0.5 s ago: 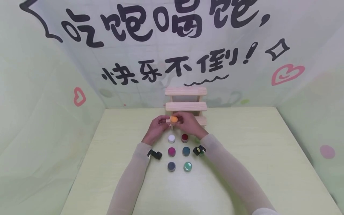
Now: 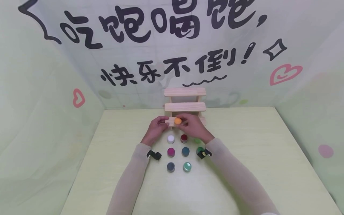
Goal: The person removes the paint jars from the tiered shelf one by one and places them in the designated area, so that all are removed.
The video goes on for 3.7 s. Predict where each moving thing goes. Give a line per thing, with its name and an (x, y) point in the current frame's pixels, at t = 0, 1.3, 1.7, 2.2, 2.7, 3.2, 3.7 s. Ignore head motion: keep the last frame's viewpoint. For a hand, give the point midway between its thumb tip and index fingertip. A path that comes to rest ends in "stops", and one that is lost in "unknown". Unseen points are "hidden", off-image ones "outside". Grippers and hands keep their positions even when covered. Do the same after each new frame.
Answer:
orange-lidded paint jar: (178, 121) (191, 130) (196, 136) (199, 143) (201, 153) (204, 162) (204, 164)
right hand: (176, 122) (190, 131) (194, 137) (198, 145) (200, 155) (204, 165) (203, 167)

